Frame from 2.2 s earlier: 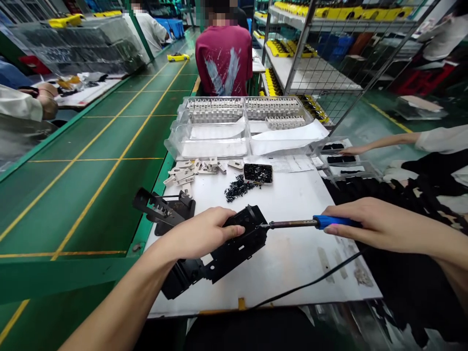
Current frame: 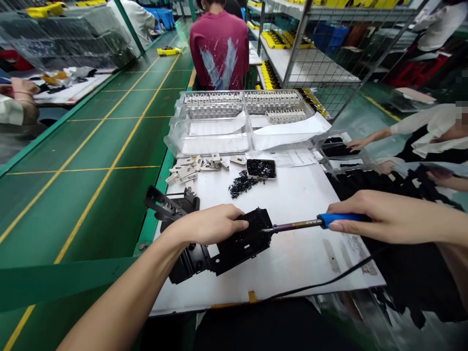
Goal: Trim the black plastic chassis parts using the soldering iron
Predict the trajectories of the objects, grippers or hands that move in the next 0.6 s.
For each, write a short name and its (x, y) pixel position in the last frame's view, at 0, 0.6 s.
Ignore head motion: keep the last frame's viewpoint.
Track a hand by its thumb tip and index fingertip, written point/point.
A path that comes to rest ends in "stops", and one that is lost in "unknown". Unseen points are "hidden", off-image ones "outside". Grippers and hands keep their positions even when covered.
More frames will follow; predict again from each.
blue-handled soldering iron: (314, 222) (301, 227)

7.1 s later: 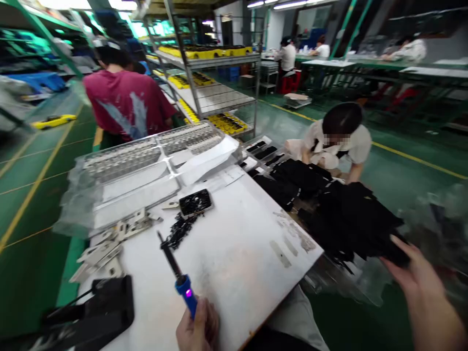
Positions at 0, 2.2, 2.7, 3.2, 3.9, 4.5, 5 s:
blue-handled soldering iron: (184, 286) hidden hidden (176, 274) (219, 221) (220, 215) (220, 215)
stack of black chassis parts: (377, 244) (241, 216) stops
stack of black chassis parts: hidden (327, 222) (330, 226) (279, 166) (267, 192) (263, 196) (272, 197)
right hand: (388, 235)/(396, 236) (316, 237)/(322, 213) (326, 237)/(324, 214) (285, 186)/(292, 151) (256, 182)/(255, 180) (246, 195)/(246, 201) (261, 184)/(261, 188)

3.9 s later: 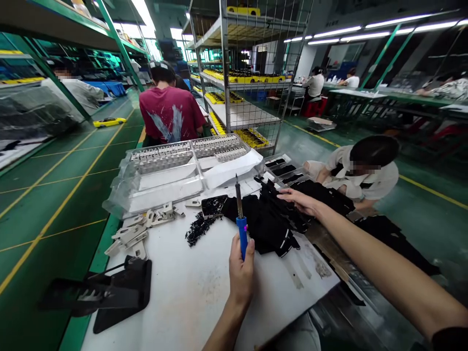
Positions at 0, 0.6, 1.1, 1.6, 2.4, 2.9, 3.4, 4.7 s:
blue-handled soldering iron: (241, 223) (244, 217) (244, 218) (242, 223) hidden hidden (195, 261) (181, 277)
black plastic chassis: hidden hidden hidden hidden (343, 269) (333, 264) (314, 233) (159, 279)
right hand: (278, 195)/(276, 193) (267, 205)/(266, 211) (283, 197)/(282, 202) (271, 195)/(271, 202) (344, 253)/(345, 257) (343, 273)/(345, 268) (324, 255)/(314, 240) (214, 332)/(205, 310)

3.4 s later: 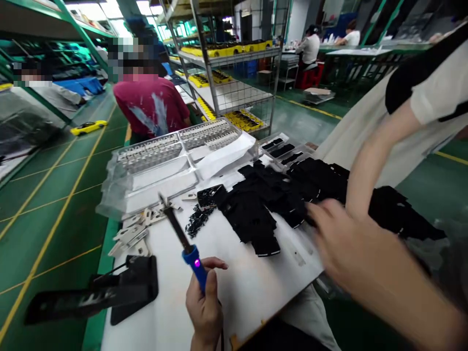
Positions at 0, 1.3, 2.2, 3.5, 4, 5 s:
blue-handled soldering iron: (192, 256) (175, 275) (194, 225) hidden (195, 238) (218, 278)
black plastic chassis: (310, 214) (152, 280) outside outside (181, 327) (215, 337)
left hand: (211, 271)/(221, 271) (192, 306)/(210, 317) outside (171, 343)/(164, 302) (179, 315)/(167, 283) (217, 339)/(198, 285)
right hand: (322, 235)/(312, 221) (215, 322)/(203, 304) (188, 241)/(189, 236) unknown

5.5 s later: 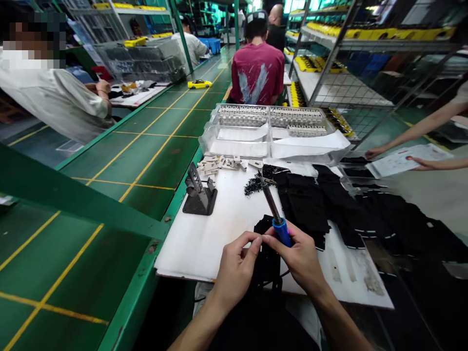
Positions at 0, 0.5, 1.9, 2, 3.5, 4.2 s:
blue-handled soldering iron: (280, 226) (271, 217) (267, 216) (269, 216) (281, 225) (276, 229)
black plastic chassis: (265, 258) (256, 251) (251, 248) (252, 248) (254, 248) (256, 250)
left hand: (262, 241)/(267, 244) (254, 234)/(253, 234) (252, 236)/(259, 237) (254, 235)/(259, 234) (256, 228)/(258, 227) (256, 227)/(259, 229)
right hand: (265, 236)/(268, 241) (262, 226)/(260, 224) (248, 228)/(256, 230) (250, 227)/(259, 234) (262, 223)/(263, 227) (264, 228)/(262, 227)

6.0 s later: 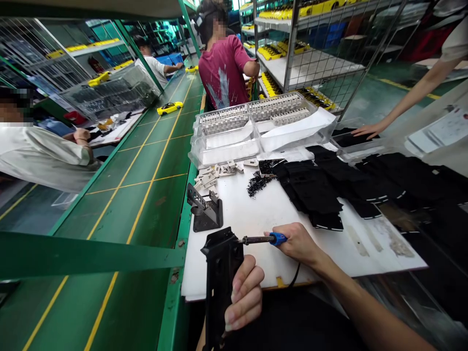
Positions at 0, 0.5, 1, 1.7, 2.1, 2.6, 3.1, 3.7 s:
blue-handled soldering iron: (274, 239) (275, 238) (269, 165) (259, 171) (263, 167) (271, 160) (277, 171) (293, 202)
black plastic chassis: hidden (222, 288) (249, 255) (243, 258) (248, 258) (251, 256) (251, 249) (276, 245)
right hand: (270, 235)/(285, 244) (269, 232)/(285, 243) (262, 171)/(259, 173) (256, 177)/(256, 179) (258, 174)/(257, 175) (262, 163)/(265, 161) unknown

